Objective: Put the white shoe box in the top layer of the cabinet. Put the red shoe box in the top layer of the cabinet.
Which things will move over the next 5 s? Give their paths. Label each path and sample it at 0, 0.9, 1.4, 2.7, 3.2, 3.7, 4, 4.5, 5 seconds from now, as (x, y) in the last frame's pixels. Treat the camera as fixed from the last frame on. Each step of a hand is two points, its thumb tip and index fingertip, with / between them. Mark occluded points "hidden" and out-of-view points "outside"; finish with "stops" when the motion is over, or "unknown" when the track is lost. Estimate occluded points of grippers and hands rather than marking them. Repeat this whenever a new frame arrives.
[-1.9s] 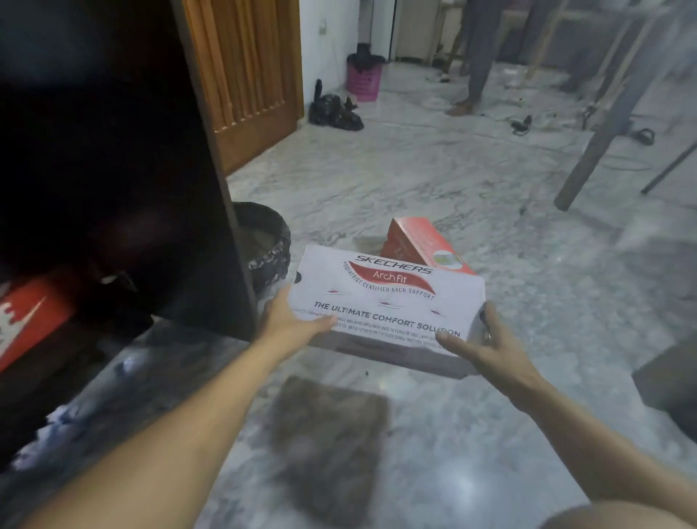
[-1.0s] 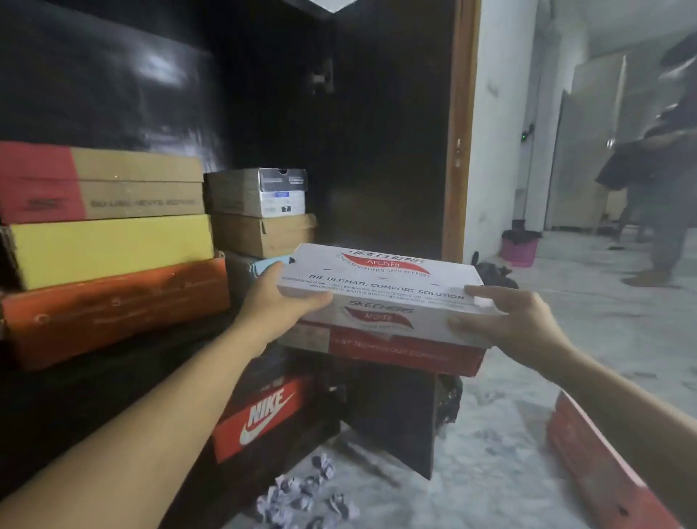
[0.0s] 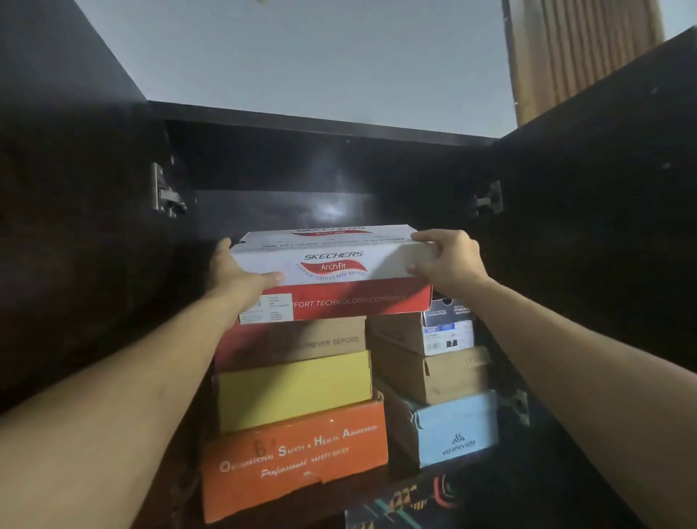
white and red Skechers shoe box: (331, 274) (293, 271) stops
left hand: (283, 276)/(228, 238) (243, 306)/(204, 247) (286, 341)/(250, 298) outside outside outside outside outside outside
right hand: (410, 265)/(415, 235) (350, 282)/(365, 276) (373, 309)/(384, 298) unknown

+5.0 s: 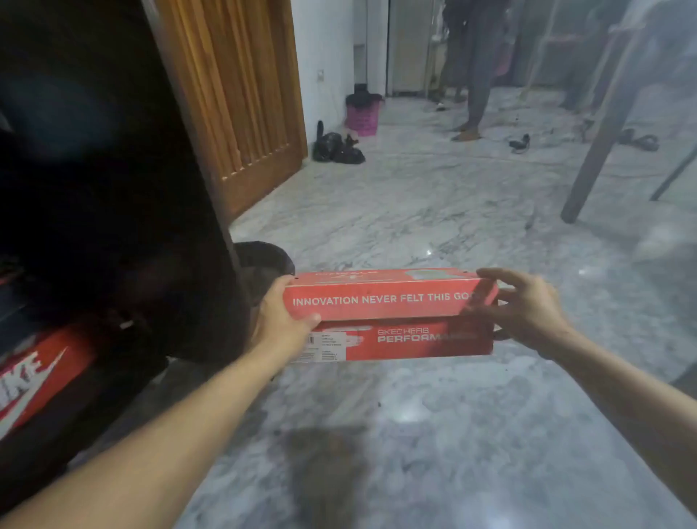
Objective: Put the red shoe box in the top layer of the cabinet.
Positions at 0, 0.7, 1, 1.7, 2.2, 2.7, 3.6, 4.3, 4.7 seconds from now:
red Skechers GoWalk shoe box: (390, 314) (315, 320) (329, 312) outside hidden hidden hidden hidden hidden
left hand: (318, 314)/(297, 276) (202, 319)/(147, 289) (230, 338)/(200, 314) outside unknown
right hand: (464, 316)/(473, 276) (395, 280)/(397, 229) (431, 279)/(426, 240) (79, 171)/(125, 64) unknown

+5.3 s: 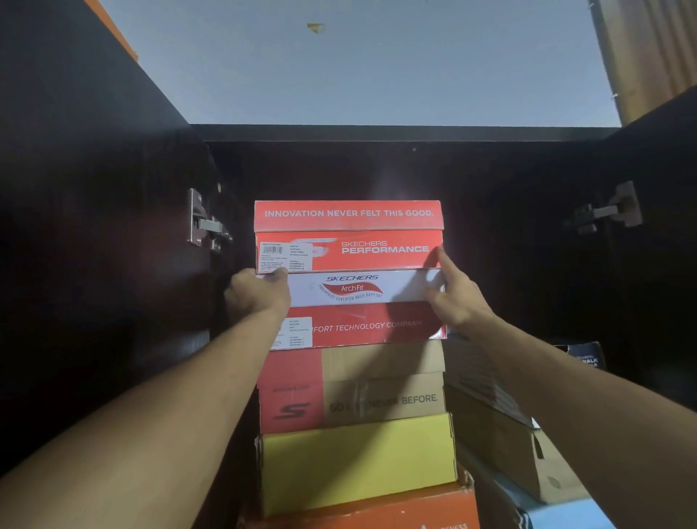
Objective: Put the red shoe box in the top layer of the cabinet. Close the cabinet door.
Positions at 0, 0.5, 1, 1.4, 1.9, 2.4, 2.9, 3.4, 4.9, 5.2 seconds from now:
dark wooden cabinet door: (659, 305) (659, 305) (659, 305) outside outside outside outside outside outside outside
left hand: (282, 265)/(273, 279) (328, 294)/(285, 267) (687, 487)/(624, 444) outside outside unknown
right hand: (432, 288)/(425, 247) (472, 298)/(482, 270) outside outside outside outside outside outside outside outside

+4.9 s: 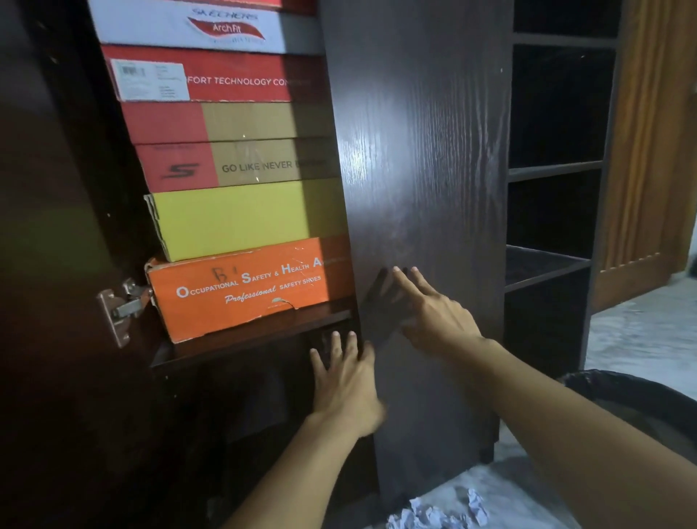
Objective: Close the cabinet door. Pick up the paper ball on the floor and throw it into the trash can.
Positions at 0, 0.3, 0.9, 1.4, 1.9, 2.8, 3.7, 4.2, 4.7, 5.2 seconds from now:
dark wooden cabinet door: (427, 218) (423, 159) stops
dark wooden cabinet door: (54, 273) (54, 273) outside (25, 235) (225, 220) (210, 188) (346, 444) stops
left hand: (388, 392)/(367, 331) (367, 368)/(343, 303) unknown
right hand: (409, 324)/(396, 264) (371, 309)/(362, 244) unknown

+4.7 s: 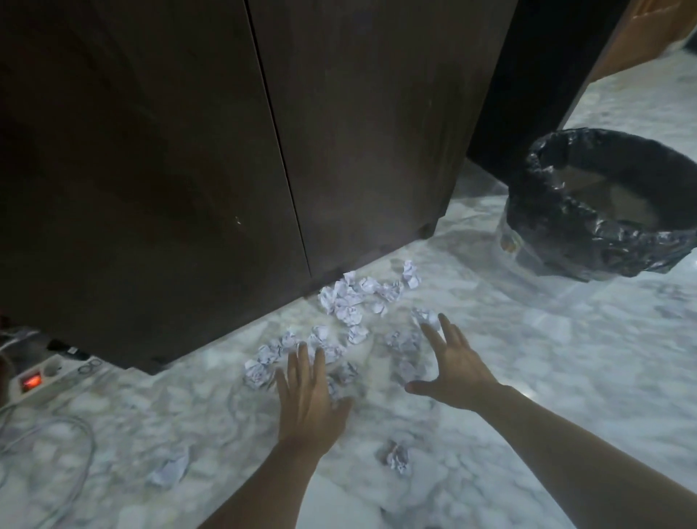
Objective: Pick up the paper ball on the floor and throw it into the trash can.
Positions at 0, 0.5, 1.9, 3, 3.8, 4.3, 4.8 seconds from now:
trash can with black liner: (601, 207) (601, 207) (601, 207) (599, 203) (541, 252) stops
handful of crumpled paper balls: (329, 358) (329, 358) (433, 265) hidden hidden hidden hidden
handful of crumpled paper balls: (412, 340) (412, 340) (493, 261) hidden hidden hidden hidden
left hand: (353, 388)/(317, 341) (368, 374)/(346, 328) (432, 272)/(440, 258) (576, 228)/(581, 229) (402, 293)/(414, 243) (228, 427)/(196, 382) (249, 424)/(207, 401)
right hand: (405, 386)/(424, 317) (394, 376)/(400, 316) (469, 277)/(488, 238) (609, 253)/(606, 229) (458, 328)/(460, 283) (374, 488)/(375, 420) (377, 422)/(382, 381)

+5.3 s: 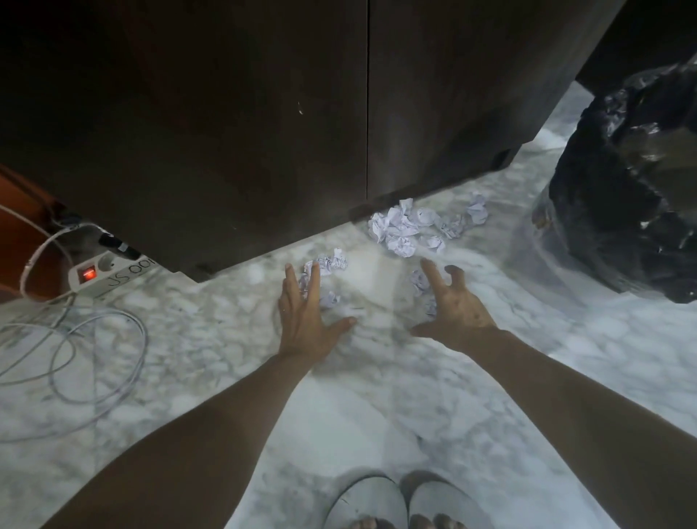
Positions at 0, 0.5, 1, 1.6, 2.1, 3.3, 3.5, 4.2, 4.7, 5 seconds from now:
handful of crumpled paper balls: (316, 290) (322, 292) (530, 119) hidden hidden hidden hidden hidden hidden hidden
handful of crumpled paper balls: (426, 292) (431, 300) outside (688, 213) hidden hidden hidden hidden hidden hidden
handful of crumpled paper balls: (396, 227) (396, 227) (396, 227) (396, 227) (396, 227) (404, 229) (406, 233) (371, 249) (368, 249) (362, 260)
handful of crumpled paper balls: (455, 222) (455, 222) (455, 222) (455, 222) (455, 222) (437, 227) (437, 235) (419, 230) (405, 222) (414, 238)
left hand: (361, 314)/(314, 262) (321, 302)/(333, 292) (533, 131)/(546, 114) (680, 52)/(684, 79) (375, 237)/(354, 222) (421, 256)/(409, 205) (416, 250)/(414, 218) (378, 256)/(377, 247) (373, 258)/(373, 248) (361, 275)/(369, 258)
right hand: (410, 332)/(424, 260) (433, 311)/(422, 286) (684, 132)/outside outside (523, 192)/(524, 167) (422, 245)/(422, 216) (429, 248)/(432, 226) (415, 244)/(412, 220) (409, 237)/(396, 211) (424, 253)/(409, 228)

